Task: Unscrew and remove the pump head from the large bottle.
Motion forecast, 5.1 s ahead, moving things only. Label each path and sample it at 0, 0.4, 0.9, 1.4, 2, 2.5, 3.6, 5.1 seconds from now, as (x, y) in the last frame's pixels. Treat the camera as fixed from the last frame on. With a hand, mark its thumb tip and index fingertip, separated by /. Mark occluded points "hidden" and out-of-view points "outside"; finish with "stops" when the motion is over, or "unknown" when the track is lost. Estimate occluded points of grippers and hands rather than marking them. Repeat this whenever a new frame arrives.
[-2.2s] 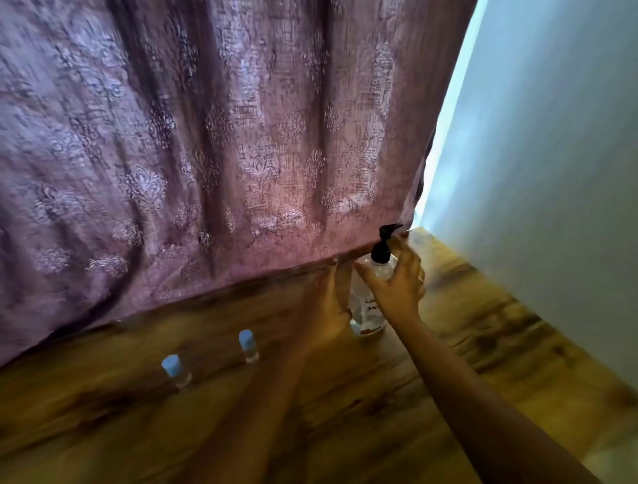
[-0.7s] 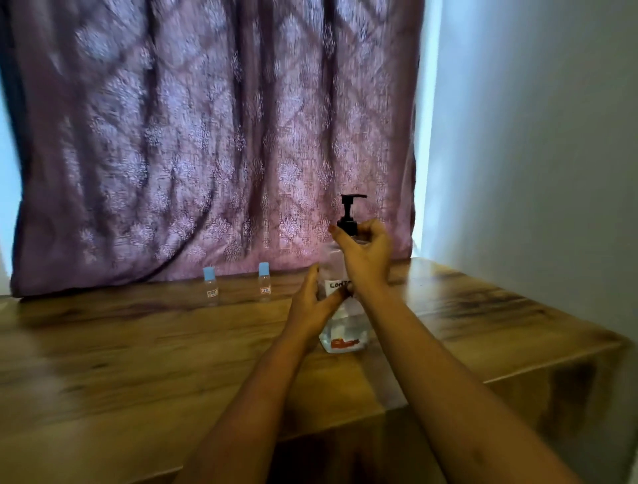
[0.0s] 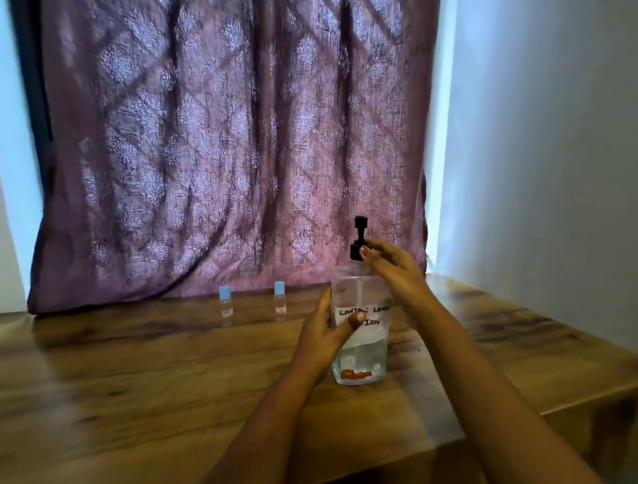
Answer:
large clear labeled bottle: (360, 324) (360, 323) (359, 323) (359, 323) (360, 322) (362, 323) (354, 311) (361, 294)
black pump head with white tube: (359, 250) (359, 249) (358, 249) (358, 247) (360, 245) (361, 244) (412, 172) (438, 299)
left hand: (373, 313)/(355, 281) (371, 315)/(354, 282) (371, 313)/(352, 281) (367, 316)/(353, 286) (369, 317)/(352, 284) (371, 313)/(353, 283) (360, 304)/(340, 284) (365, 289)/(339, 278)
right hand: (359, 250)/(355, 242) (356, 248)/(357, 236) (358, 245)/(356, 237) (358, 247)/(355, 241) (368, 239)/(362, 232) (357, 238)/(360, 228) (406, 172)/(408, 156) (431, 303)/(434, 293)

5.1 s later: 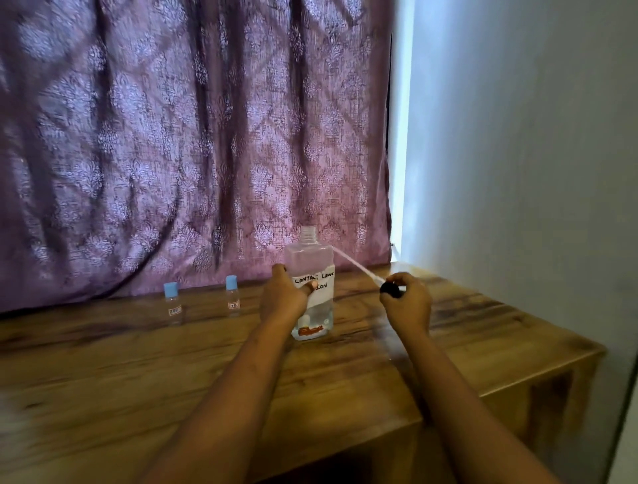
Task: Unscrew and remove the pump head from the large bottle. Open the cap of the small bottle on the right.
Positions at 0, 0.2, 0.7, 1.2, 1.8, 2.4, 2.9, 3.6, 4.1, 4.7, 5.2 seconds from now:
black pump head with white tube: (390, 288) (379, 308) (369, 315) (371, 322) stops
small clear bottle: (233, 299) (233, 299) (233, 299) (233, 299) (233, 299) (247, 318) (243, 328) stops
small light blue cap: (231, 282) (231, 282) (231, 282) (231, 282) (232, 281) (246, 295) (240, 303) stops
left hand: (315, 281)/(290, 271) (313, 292)/(283, 271) (234, 322)/(226, 299) (207, 324)/(206, 305) (205, 312)/(206, 298) (250, 341)/(243, 316) (250, 341)/(248, 315) (253, 337)/(252, 318) (249, 339)/(249, 319) (254, 336)/(252, 317) (254, 339)/(251, 317)
right hand: (382, 292)/(385, 282) (375, 313)/(377, 307) (366, 325)/(362, 310) (305, 312)/(301, 311) (222, 298)/(237, 289) (238, 323)/(237, 311) (231, 307)/(236, 297) (226, 308)/(237, 291) (226, 306)/(232, 289) (228, 308)/(235, 288) (231, 310)/(229, 293)

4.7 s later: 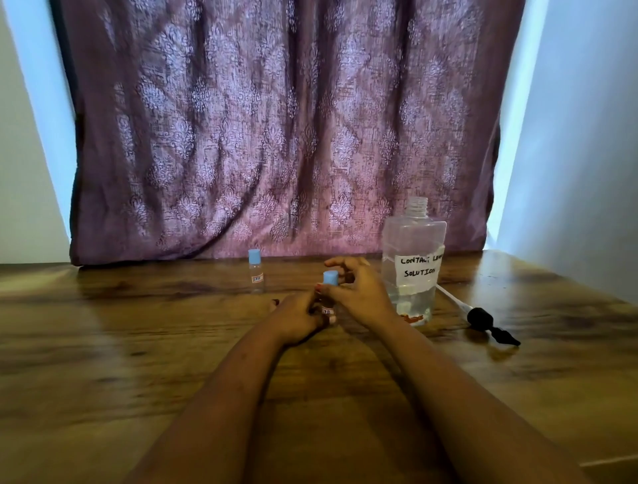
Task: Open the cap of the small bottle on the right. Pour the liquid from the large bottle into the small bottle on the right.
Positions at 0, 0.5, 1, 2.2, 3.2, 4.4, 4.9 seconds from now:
large clear labeled bottle: (413, 265) (413, 265) (413, 265) (413, 265) (392, 271) stops
small clear bottle: (329, 304) (329, 305) (328, 303) (317, 296) stops
small light blue cap: (330, 277) (330, 278) (329, 275) (336, 307) stops
left hand: (341, 317)/(336, 294) (341, 320)/(336, 295) (343, 321)/(340, 299) (341, 314)/(328, 288) (327, 300)/(327, 281) (325, 298)/(325, 281) (324, 299)/(321, 283)
right hand: (317, 283)/(324, 261) (319, 285)/(319, 267) (319, 283)/(318, 268) (363, 254)/(353, 242) (371, 293)/(388, 238) (378, 299)/(366, 246) (371, 297)/(364, 244)

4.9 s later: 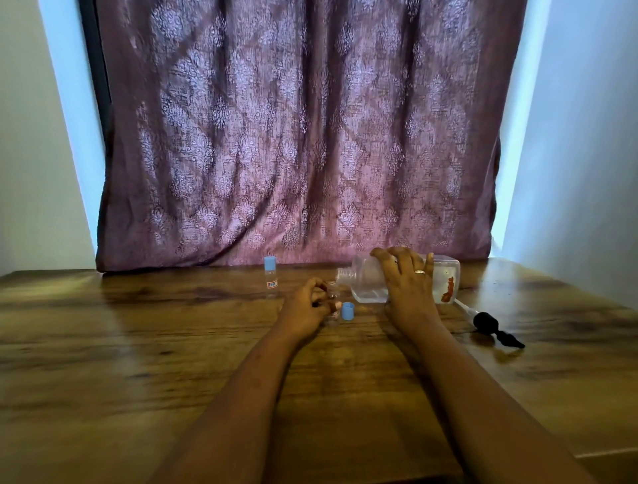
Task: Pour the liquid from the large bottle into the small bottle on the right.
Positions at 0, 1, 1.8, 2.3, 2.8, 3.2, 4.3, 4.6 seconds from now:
right hand: (381, 302)/(374, 252) (387, 298)/(375, 250) (392, 298)/(374, 249) stops

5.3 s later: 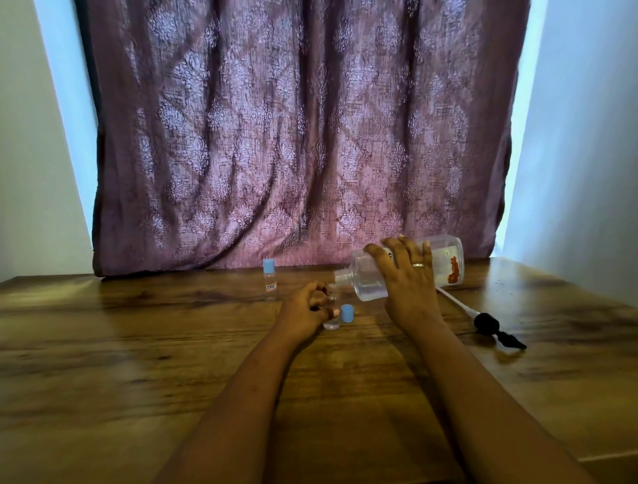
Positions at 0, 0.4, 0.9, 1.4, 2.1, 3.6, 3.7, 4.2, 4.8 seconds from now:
left hand: (332, 314)/(332, 295) (332, 329)/(333, 296) (329, 329)/(334, 296) (325, 329)/(332, 295) (331, 326)/(333, 294) (338, 313)/(333, 291) stops

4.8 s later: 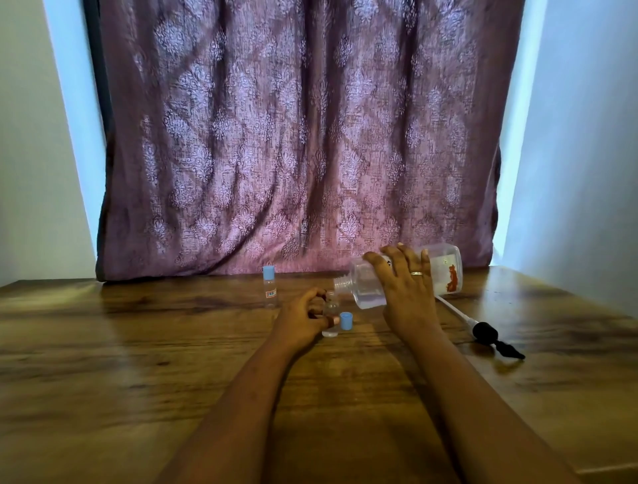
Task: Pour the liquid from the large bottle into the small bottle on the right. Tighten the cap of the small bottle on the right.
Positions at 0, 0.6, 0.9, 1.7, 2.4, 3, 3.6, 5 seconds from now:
small light blue cap: (346, 321) (346, 321) (346, 321) (346, 321) (346, 321) (346, 321) (346, 321) (351, 279)
right hand: (393, 303)/(370, 255) (392, 306)/(370, 256) (392, 307)/(369, 257) (390, 306)/(370, 257) (390, 306)/(371, 257) (384, 304)/(375, 253) (384, 275)/(445, 241) (348, 278)/(342, 270)

